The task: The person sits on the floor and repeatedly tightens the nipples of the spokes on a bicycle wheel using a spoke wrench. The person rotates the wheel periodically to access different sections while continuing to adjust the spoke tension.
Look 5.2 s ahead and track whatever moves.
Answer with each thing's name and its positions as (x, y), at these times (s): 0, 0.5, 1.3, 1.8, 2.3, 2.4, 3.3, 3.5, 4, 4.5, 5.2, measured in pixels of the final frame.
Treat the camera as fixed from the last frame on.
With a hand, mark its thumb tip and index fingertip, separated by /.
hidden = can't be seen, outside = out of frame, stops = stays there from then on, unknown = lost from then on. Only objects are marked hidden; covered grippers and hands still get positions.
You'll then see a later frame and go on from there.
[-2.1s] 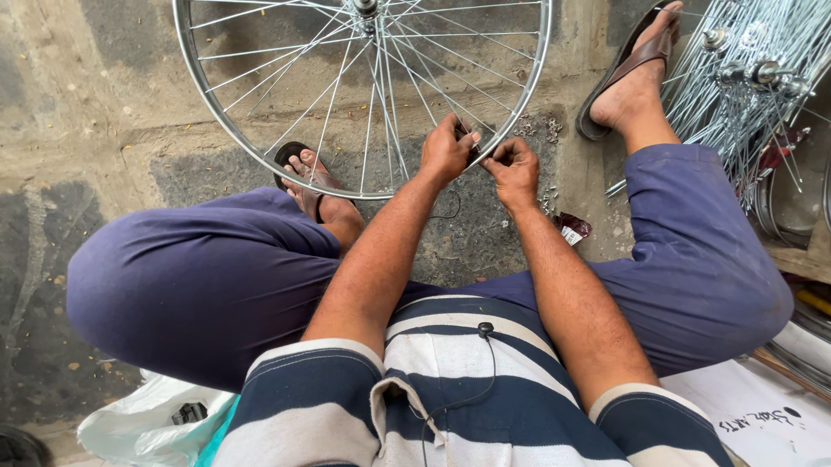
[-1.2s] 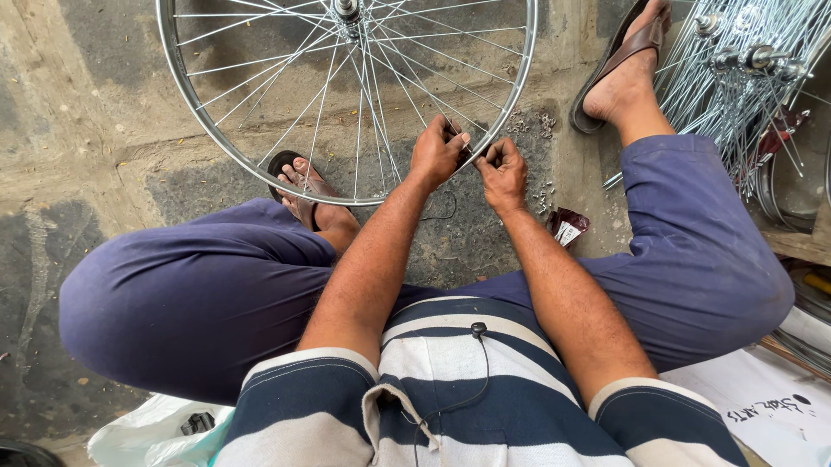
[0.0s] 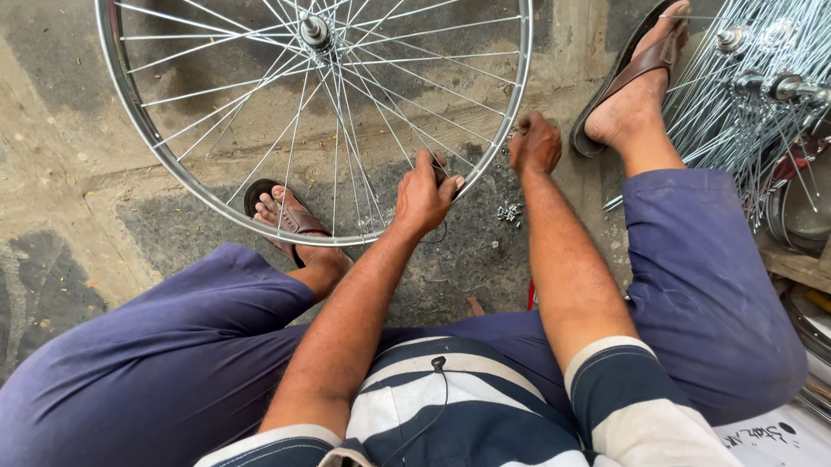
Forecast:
spoked metal bicycle wheel: (317, 45) (318, 42) (312, 58) (312, 63) (319, 42) (323, 40) (309, 32) (310, 30) (314, 37) (311, 31) (309, 39)
left hand: (456, 182)/(435, 167) (462, 181)/(444, 159) (455, 177)/(439, 157) (457, 172)/(439, 156) (461, 166)/(437, 154) (449, 163)/(429, 150) (343, 116)/(342, 113) (336, 114)/(338, 118) (315, 116)/(323, 126) (318, 109)/(317, 110) (323, 109)/(316, 110)
right hand: (522, 132)/(523, 125) (516, 136)/(517, 132) (514, 158)/(515, 152) (512, 173)/(512, 169) (516, 196)/(519, 195) (512, 190)/(514, 190) (510, 140)/(510, 132) (461, 167)/(461, 159) (448, 171)/(446, 163) (470, 149)/(471, 140) (474, 146)/(476, 136)

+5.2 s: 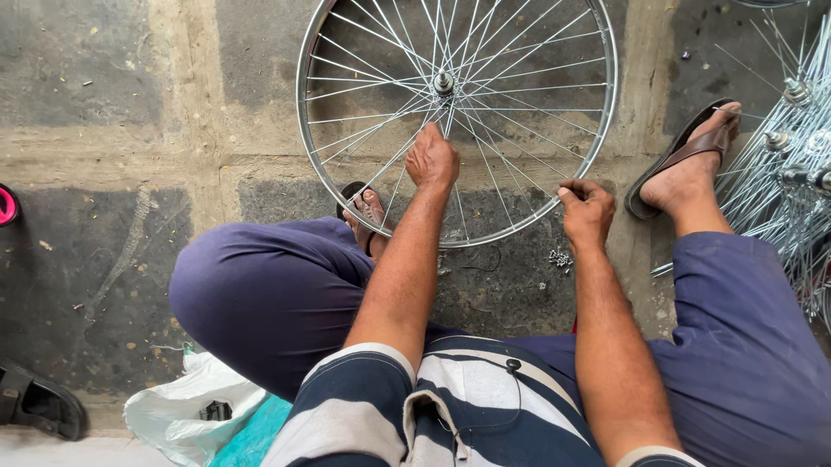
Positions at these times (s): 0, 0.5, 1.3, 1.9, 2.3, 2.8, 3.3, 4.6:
spoked metal bicycle wheel: (452, 88) (452, 92) (453, 89) (441, 99) (439, 102) (440, 101) (442, 102) (442, 88)
left hand: (442, 142)/(436, 141) (455, 174)/(465, 193) (488, 202)/(472, 195) (512, 204)/(502, 198) (511, 201)/(502, 196) (512, 202)/(503, 197) (517, 210)/(498, 195) (525, 206)/(508, 187)
right hand: (562, 190)/(564, 183) (564, 186)/(565, 180) (563, 179)/(565, 173) (520, 226)/(537, 219) (516, 225)/(535, 225) (518, 222)/(537, 222) (524, 226)/(527, 219) (573, 210)/(580, 214)

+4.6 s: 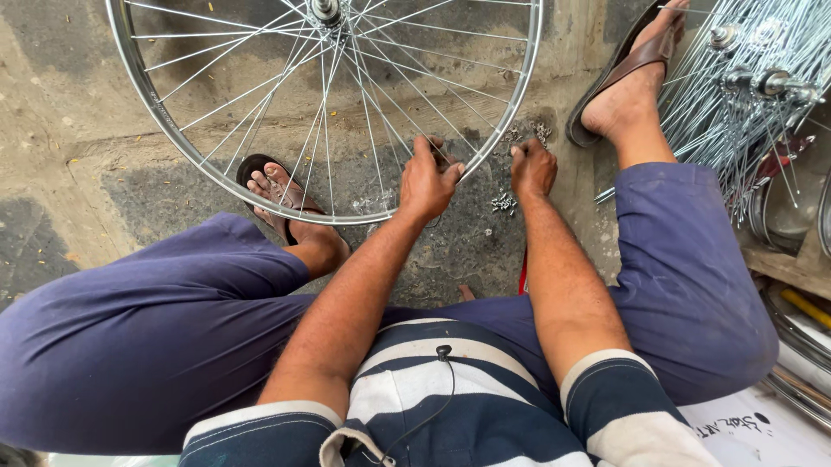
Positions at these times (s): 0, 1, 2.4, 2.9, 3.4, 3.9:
spoked metal bicycle wheel: (327, 26) (320, 10) (342, 17) (350, 22) (330, 24) (334, 34)
left hand: (459, 164)/(435, 143) (460, 160)/(438, 135) (462, 161)/(464, 156) (414, 168)/(404, 150) (444, 158)/(430, 142) (451, 155)/(439, 143)
right hand: (514, 146)/(521, 150) (500, 156)/(505, 151) (474, 171)/(472, 165) (494, 153)/(496, 148) (458, 189)/(466, 178) (462, 176)/(479, 170)

